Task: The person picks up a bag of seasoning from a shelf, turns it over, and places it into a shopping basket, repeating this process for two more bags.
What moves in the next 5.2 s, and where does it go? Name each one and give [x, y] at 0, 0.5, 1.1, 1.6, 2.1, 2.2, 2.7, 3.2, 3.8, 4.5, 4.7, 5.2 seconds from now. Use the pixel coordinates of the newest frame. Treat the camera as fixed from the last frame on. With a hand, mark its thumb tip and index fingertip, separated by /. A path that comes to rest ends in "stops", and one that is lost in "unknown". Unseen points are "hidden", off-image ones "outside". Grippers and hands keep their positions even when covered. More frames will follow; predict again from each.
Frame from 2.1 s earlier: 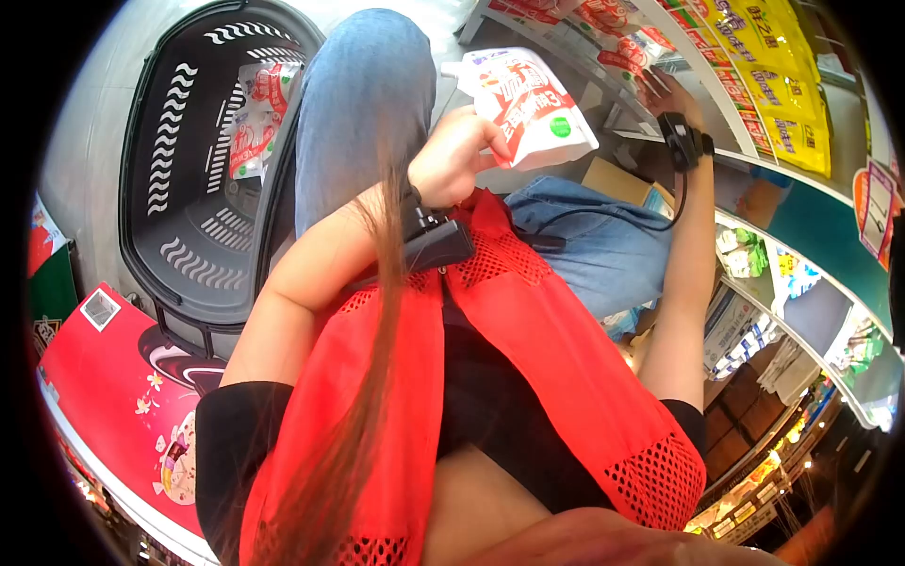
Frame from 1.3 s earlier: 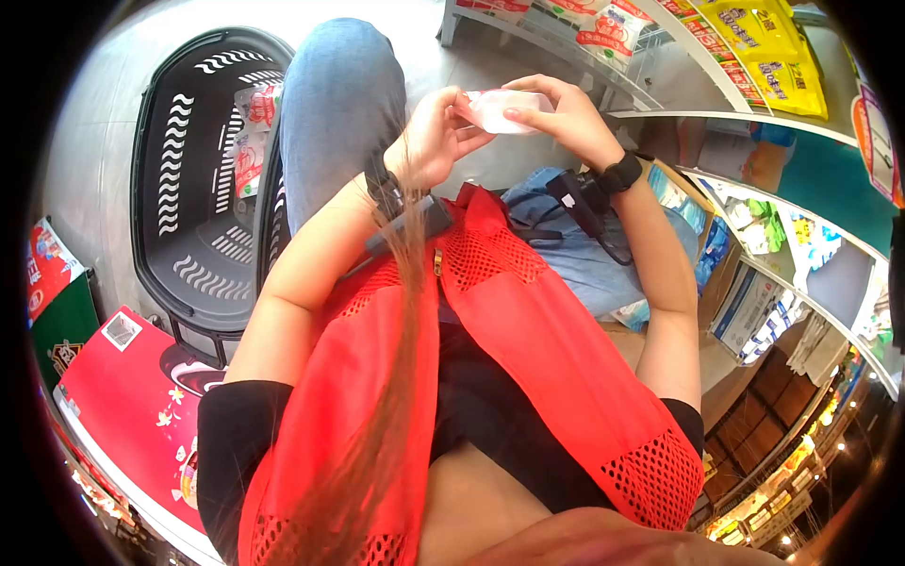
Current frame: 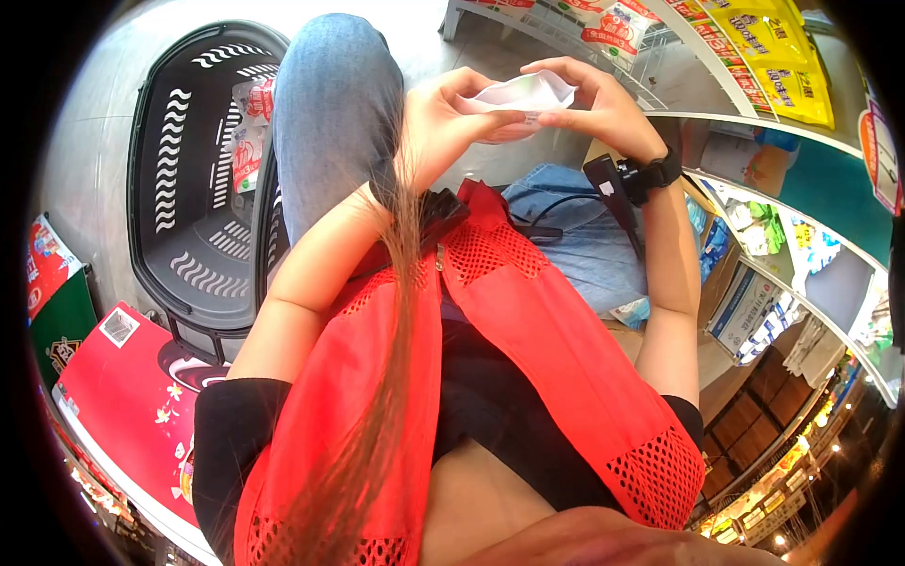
white and red seasoning pouch with spout: [520, 102] [520, 120] [527, 127] [529, 128] [522, 113] stops
white and red seasoning pouch with spout: [618, 28] [618, 28] [618, 28] [618, 28] [618, 28] [618, 28] [618, 28] [624, 40] [626, 12] [605, 22] [603, 21] [596, 21]
left hand: [512, 109]/[503, 98] [510, 109]/[498, 109] [518, 119]/[502, 116] [521, 120]/[502, 120] [510, 114]/[491, 110] stops
right hand: [543, 105]/[529, 78] [630, 29]/[566, 17] [652, 24]/[576, 11] [622, 32]/[628, 28] [640, 42]/[635, 50] [637, 37]/[632, 45] [635, 32]/[631, 40] [644, 40]/[640, 49] [645, 32]/[642, 41] [640, 27]/[638, 37] [637, 26]/[634, 36] [632, 23]/[631, 32]

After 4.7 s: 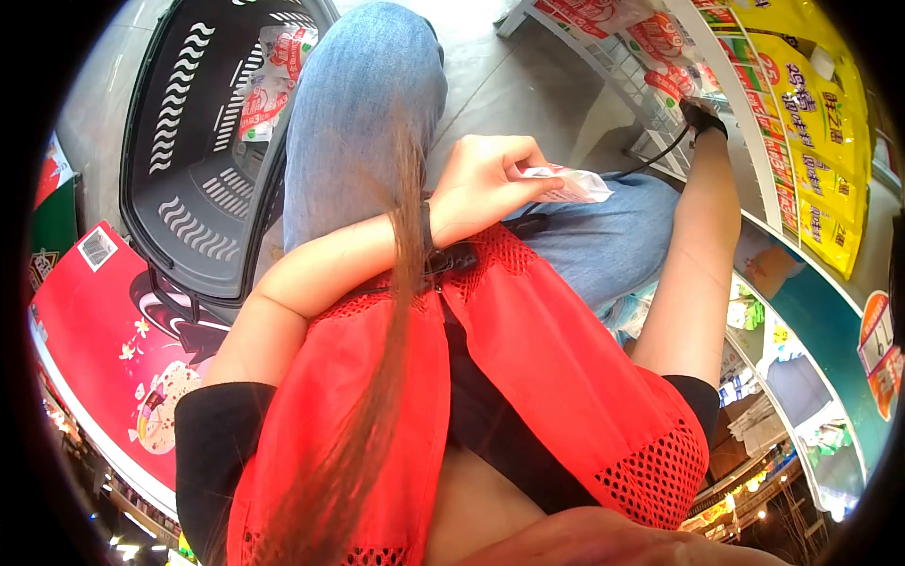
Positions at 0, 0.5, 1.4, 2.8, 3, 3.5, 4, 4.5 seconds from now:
white and red seasoning pouch with spout: [566, 184] [570, 184] [544, 195] [551, 223] [543, 231] [522, 243] [523, 244] [527, 234]
white and red seasoning pouch with spout: [673, 82] [666, 79] [556, 298] [584, 216] [622, 286] [587, 225] [576, 218] [540, 190]
left hand: [557, 179]/[535, 171] [558, 180]/[538, 171] [547, 181]/[540, 140] [551, 211]/[541, 170] [570, 199]/[552, 158] [568, 210]/[551, 178] [554, 187]/[546, 178] [548, 160]/[534, 156]
right hand: [698, 87]/[692, 95] [695, 83]/[690, 91] [678, 137]/[658, 144] [608, 124]/[588, 136] [675, 126]/[653, 129] [601, 135]/[583, 146] [611, 120]/[586, 144] [567, 146]/[572, 168]

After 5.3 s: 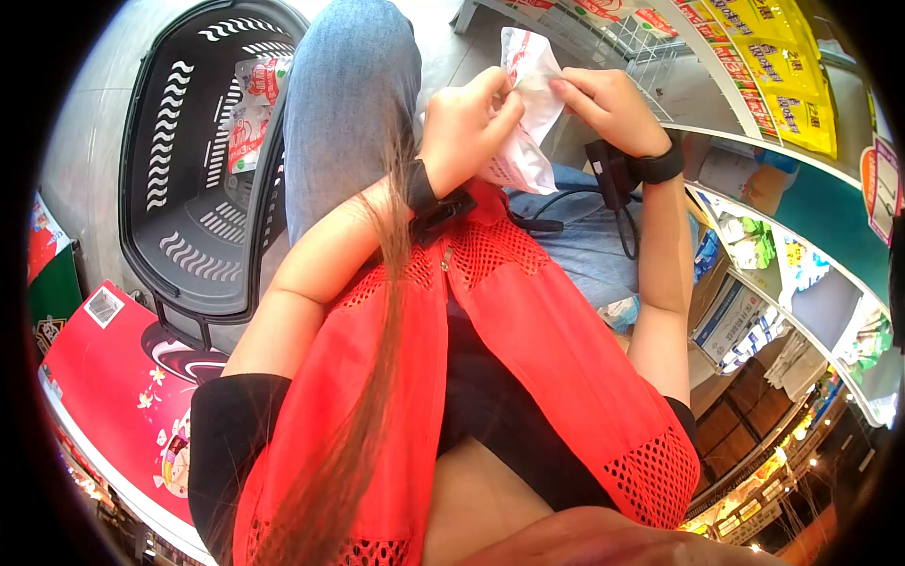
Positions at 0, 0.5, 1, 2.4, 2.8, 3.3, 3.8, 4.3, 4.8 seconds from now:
white and red seasoning pouch with spout: [518, 164] [512, 181] [511, 184] [491, 142] [493, 166] [487, 169] stops
white and red seasoning pouch with spout: [532, 78] [543, 87] [498, 80] [547, 50] [558, 79] [554, 90] [549, 96] [544, 95] [540, 95]
left hand: [517, 92]/[503, 93] [541, 123]/[516, 113] [523, 111]/[508, 114] [479, 51]/[485, 58] [511, 91]/[508, 74] [510, 102]/[513, 89] [512, 106]/[514, 94] [507, 105]/[506, 96] [506, 102]/[501, 93]
right hand: [560, 85]/[566, 93] [562, 83]/[569, 95] [527, 94]/[538, 110] [603, 82]/[580, 63] [594, 86]/[586, 73] [599, 91]/[589, 79] [589, 97]/[586, 88] [580, 99]/[579, 88] [572, 105]/[572, 97]

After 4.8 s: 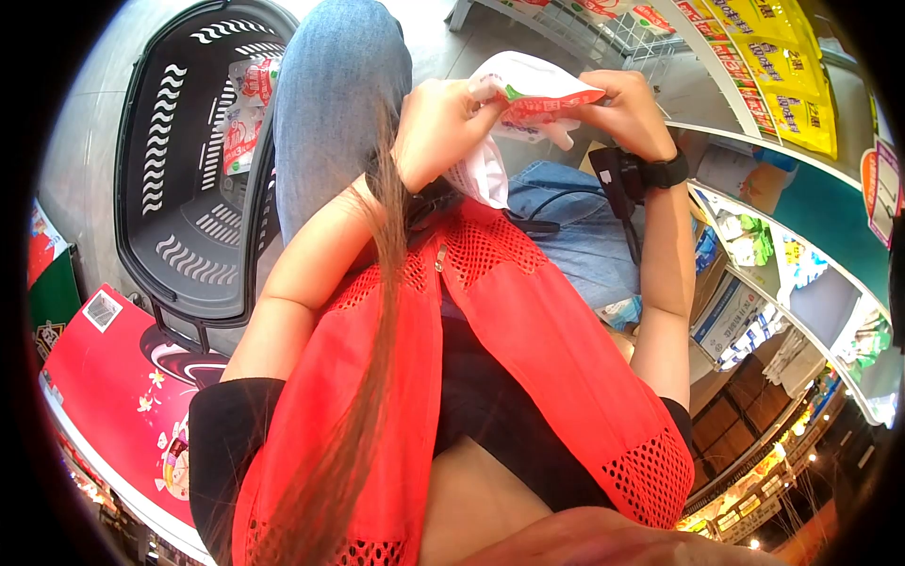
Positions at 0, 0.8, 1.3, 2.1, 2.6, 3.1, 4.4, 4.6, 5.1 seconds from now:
white and red seasoning pouch with spout: [479, 173] [481, 181] [484, 175] [486, 175] [489, 167] [492, 156] [469, 168] [470, 162] [501, 114]
white and red seasoning pouch with spout: [534, 95] [563, 75] [557, 75] [551, 65] [496, 105] [540, 68] [494, 116] [496, 107] [543, 44]
left hand: [500, 103]/[495, 93] [527, 112]/[515, 111] [519, 101]/[507, 100] [515, 103]/[506, 97] [513, 86]/[493, 102] [510, 76]/[499, 93] [420, 30]/[424, 99] [420, 29]/[423, 93] [447, 36]/[494, 43]
right hand: [568, 105]/[567, 97] [615, 48]/[596, 42] [593, 61]/[573, 59] [571, 73]/[563, 42] [539, 121]/[529, 56] [576, 57]/[575, 66] [513, 131]/[498, 126] [517, 129]/[498, 130] [572, 72]/[557, 59]

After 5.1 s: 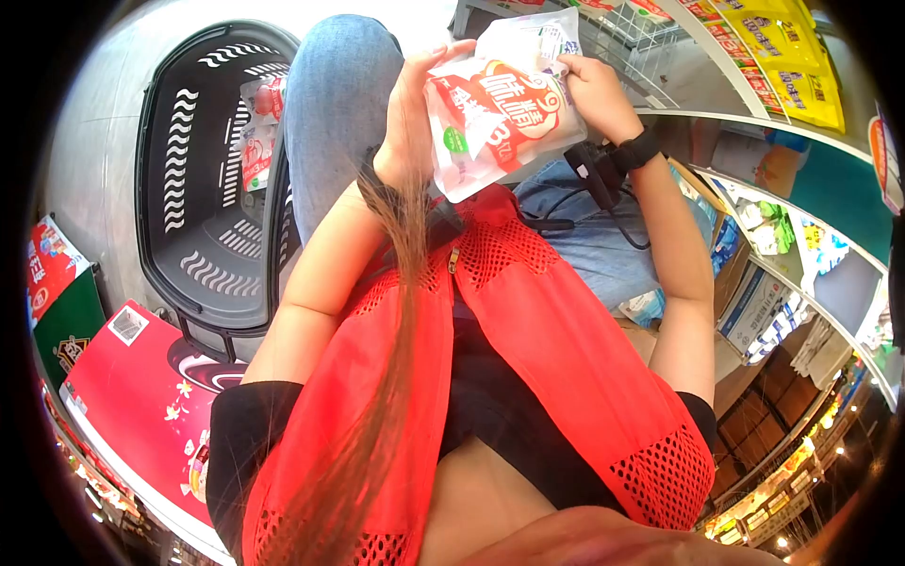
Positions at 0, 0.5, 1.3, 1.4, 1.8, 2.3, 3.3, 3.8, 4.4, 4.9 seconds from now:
white and red seasoning pouch with spout: [498, 116] [494, 99] [471, 93] [479, 90] [460, 123] [452, 105] [454, 110] [465, 120] [482, 84] [602, 27]
white and red seasoning pouch with spout: [537, 42] [576, 29] [598, 63] [565, 106] [503, 96] [510, 96] [503, 90] [510, 90] [534, 76] [619, 24]
left hand: [435, 45]/[485, 47] [427, 59]/[480, 44] [409, 61]/[450, 45] [410, 60]/[451, 45] [432, 53]/[483, 45] [485, 74]/[504, 59] [480, 74]/[502, 60] [454, 76]/[488, 61] [472, 59]/[503, 59] [505, 92]/[514, 83]
right hand: [569, 68]/[553, 56] [601, 40]/[591, 28] [689, 54]/[649, 33] [641, 47]/[607, 52] [582, 44]/[557, 50] [578, 43]/[559, 46] [572, 47]/[551, 51] [556, 44]/[566, 25] [577, 44]/[564, 43] [649, 26]/[651, 25]

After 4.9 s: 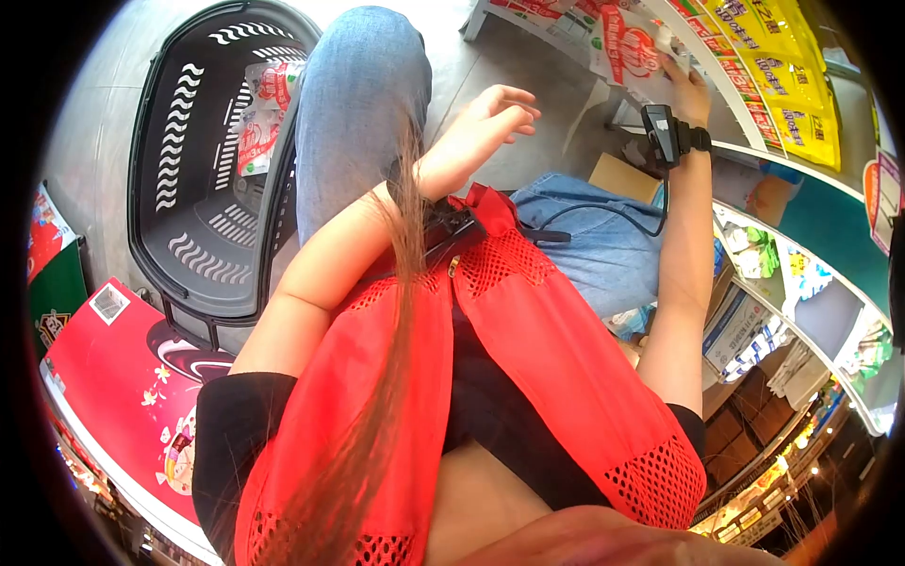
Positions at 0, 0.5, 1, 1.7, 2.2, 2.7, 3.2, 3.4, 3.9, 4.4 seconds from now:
white and red seasoning pouch with spout: [617, 48] [645, 47] [642, 40] [606, 40] [588, 28] stops
white and red seasoning pouch with spout: [633, 47] [659, 48] [658, 39] [621, 35] [607, 24] stops
left hand: [525, 105]/[532, 96] [529, 119]/[540, 119] [534, 132]/[545, 130] [538, 142]/[542, 142] [535, 144]/[538, 145] [534, 129]/[544, 127] [198, 65]/[222, 49] [239, 117]/[252, 117] [264, 112]/[274, 119] [265, 102]/[274, 113]
right hand: [663, 53]/[664, 52] [687, 51]/[686, 54] [686, 47]/[696, 49] [628, 32]/[631, 24] [615, 1]/outside [620, 12]/outside [626, 47]/[627, 31] [617, 49]/[610, 33] [602, 23]/[593, 14] [562, 6]/outside

